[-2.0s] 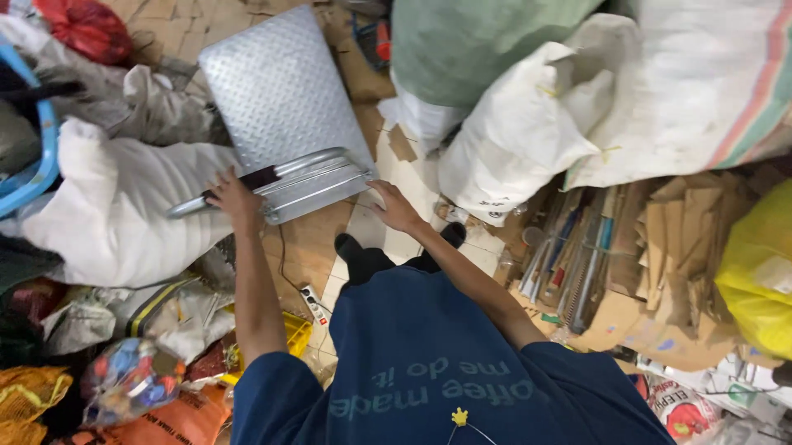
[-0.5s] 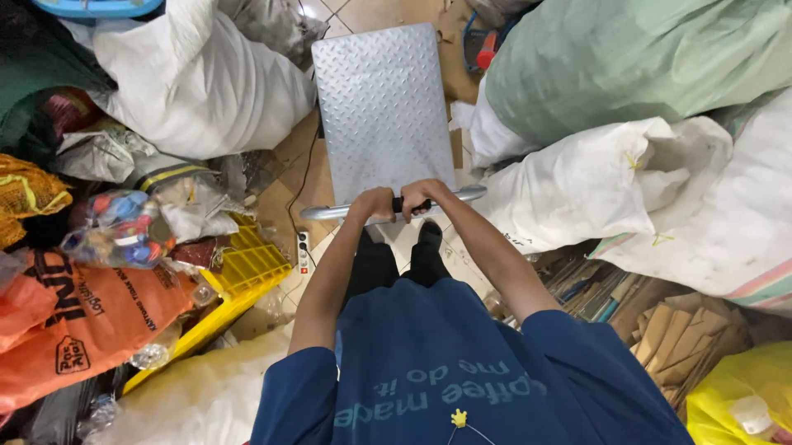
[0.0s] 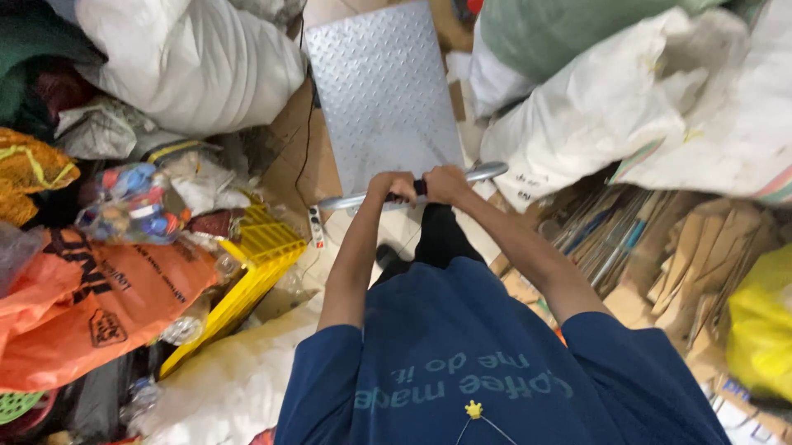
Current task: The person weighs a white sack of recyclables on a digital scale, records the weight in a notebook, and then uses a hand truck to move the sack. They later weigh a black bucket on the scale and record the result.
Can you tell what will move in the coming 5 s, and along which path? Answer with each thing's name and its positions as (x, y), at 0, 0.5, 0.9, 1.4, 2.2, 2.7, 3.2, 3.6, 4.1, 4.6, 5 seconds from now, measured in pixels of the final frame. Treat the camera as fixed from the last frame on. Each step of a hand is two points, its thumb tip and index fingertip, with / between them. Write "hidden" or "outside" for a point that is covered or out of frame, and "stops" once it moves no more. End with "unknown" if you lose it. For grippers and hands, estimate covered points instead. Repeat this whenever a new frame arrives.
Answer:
silver folding platform hand truck: (385, 101) (384, 155) (398, 208) (422, 268) (437, 394) outside outside outside outside outside outside
left hand: (414, 207)/(405, 203) (390, 261)/(383, 257) (401, 295)/(395, 289) (430, 341)/(426, 335) outside outside outside outside outside outside outside
right hand: (429, 195)/(430, 190) (419, 242)/(421, 235) (437, 301)/(442, 294) (463, 354)/(463, 345) outside outside outside outside outside outside outside

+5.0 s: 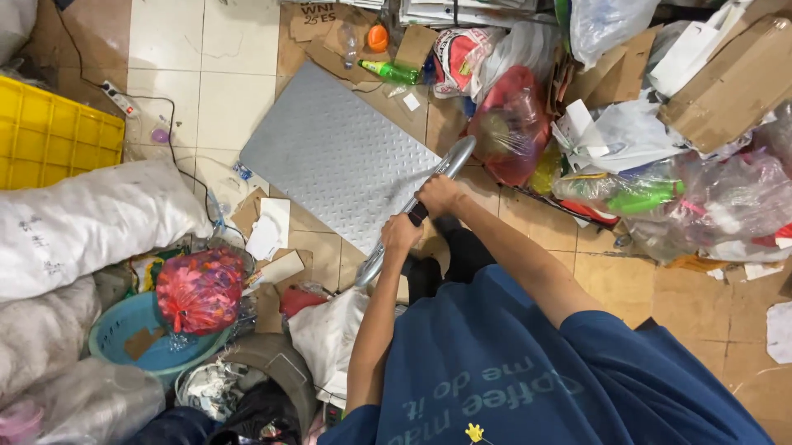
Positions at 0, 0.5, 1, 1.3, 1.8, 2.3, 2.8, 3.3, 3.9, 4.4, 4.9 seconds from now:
silver folding platform hand truck: (342, 155) (368, 170) (414, 199) (440, 219) (471, 248) (514, 237) (554, 241) (570, 275) (591, 300) (638, 319) (673, 364)
left hand: (419, 225)/(408, 224) (420, 239)/(410, 238) (473, 282)/(463, 279) (502, 299)/(491, 295) (540, 326)/(529, 321) (555, 321)/(540, 320) (611, 327)/(595, 330) (627, 335)/(610, 336) (649, 365)/(634, 364) (706, 379)/(688, 376) (752, 405)/(735, 402)
right hand: (431, 210)/(427, 201) (435, 222)/(433, 217) (488, 264)/(484, 258) (518, 280)/(512, 272) (555, 315)/(549, 301) (560, 307)/(555, 303) (619, 317)/(615, 309) (634, 320)/(632, 315) (660, 350)/(655, 343) (718, 361)/(710, 351) (765, 389)/(753, 377)

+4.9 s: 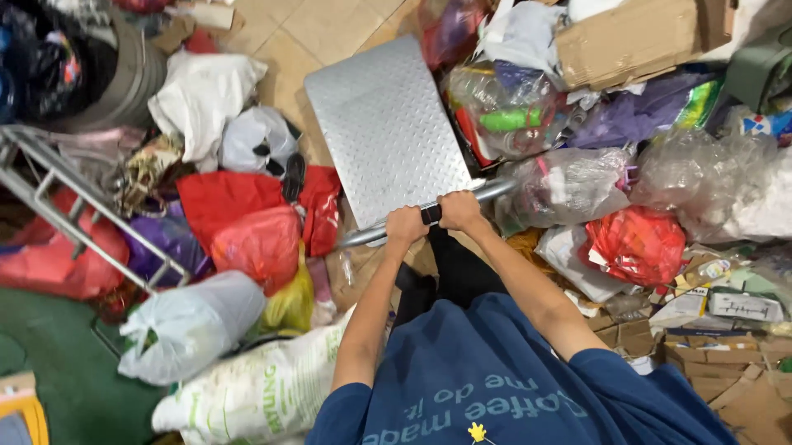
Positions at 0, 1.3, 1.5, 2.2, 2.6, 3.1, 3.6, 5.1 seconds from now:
silver folding platform hand truck: (386, 133) (435, 239) (436, 249) (437, 259) (427, 250) (410, 221) (401, 201) (354, 144)
left hand: (425, 228)/(417, 221) (445, 289)/(435, 285) (445, 289)/(439, 283) (452, 306)/(446, 299) (447, 310)/(443, 302) (428, 266)/(422, 261) (436, 273)/(434, 269) (362, 174)/(356, 165)
right hand: (443, 217)/(444, 207) (464, 280)/(470, 267) (477, 275)/(475, 267) (486, 294)/(482, 286) (483, 298)/(480, 290) (458, 260)/(457, 251) (463, 260)/(461, 253) unknown

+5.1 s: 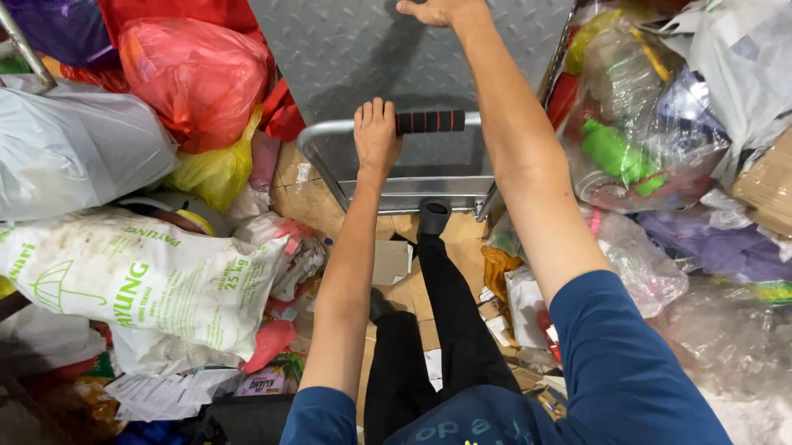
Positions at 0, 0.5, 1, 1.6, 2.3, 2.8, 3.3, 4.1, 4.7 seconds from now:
silver folding platform hand truck: (408, 74) (419, 75) (421, 169) (426, 312) (442, 415) (432, 432) (433, 429) (347, 393) (326, 371)
left hand: (392, 130)/(391, 112) (403, 96)/(399, 55) (389, 117)/(375, 69) (403, 285)/(384, 263) (414, 408)/(400, 400) (407, 416)/(390, 408) (404, 430)/(390, 419) (319, 416)/(292, 418) (316, 396)/(286, 400)

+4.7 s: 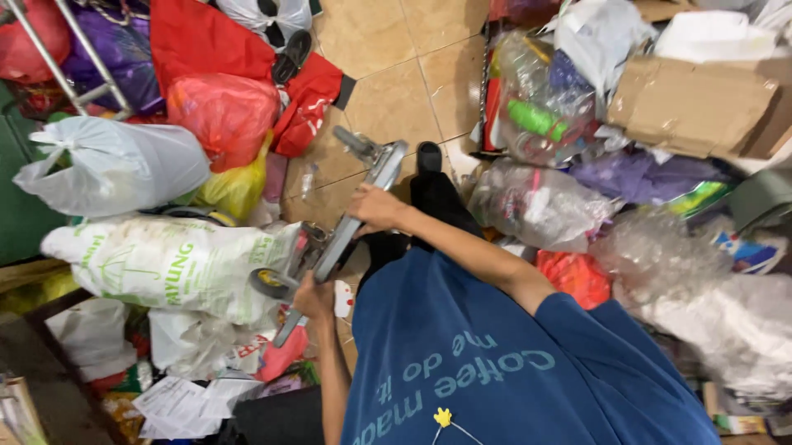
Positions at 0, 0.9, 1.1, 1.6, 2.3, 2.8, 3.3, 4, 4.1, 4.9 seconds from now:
silver folding platform hand truck: (343, 237) (426, 98) (456, 65) outside outside outside outside outside outside outside
left hand: (337, 265)/(317, 274) (423, 134)/(400, 142) (444, 110)/(426, 114) (441, 51)/(430, 46) (376, 37)/(355, 21) outside outside outside outside outside
right hand: (359, 239)/(357, 217) (459, 98)/(466, 74) (497, 65)/(502, 47) (507, 8)/outside outside outside outside outside outside outside

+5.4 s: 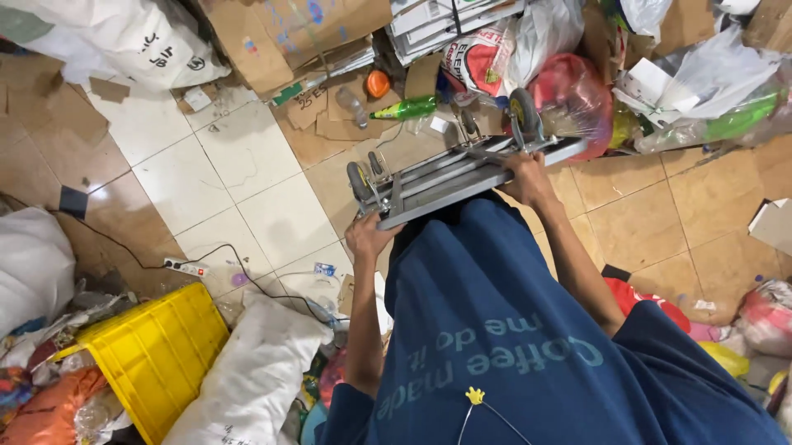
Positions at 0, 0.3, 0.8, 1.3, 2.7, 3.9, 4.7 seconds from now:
silver folding platform hand truck: (448, 177) (437, 158) (423, 116) (398, 63) (365, 29) (358, 24) (358, 24)
left hand: (403, 219)/(380, 215) (388, 205)/(364, 200) (351, 127)/(323, 124) (316, 16)/(283, 7) outside (373, 113)/(359, 84) (536, 187)/(556, 162)
right hand: (498, 184)/(504, 172) (487, 175)/(490, 163) (453, 100)/(459, 86) outside (432, 127)/(444, 113) (444, 156)/(454, 138) (557, 216)/(578, 213)

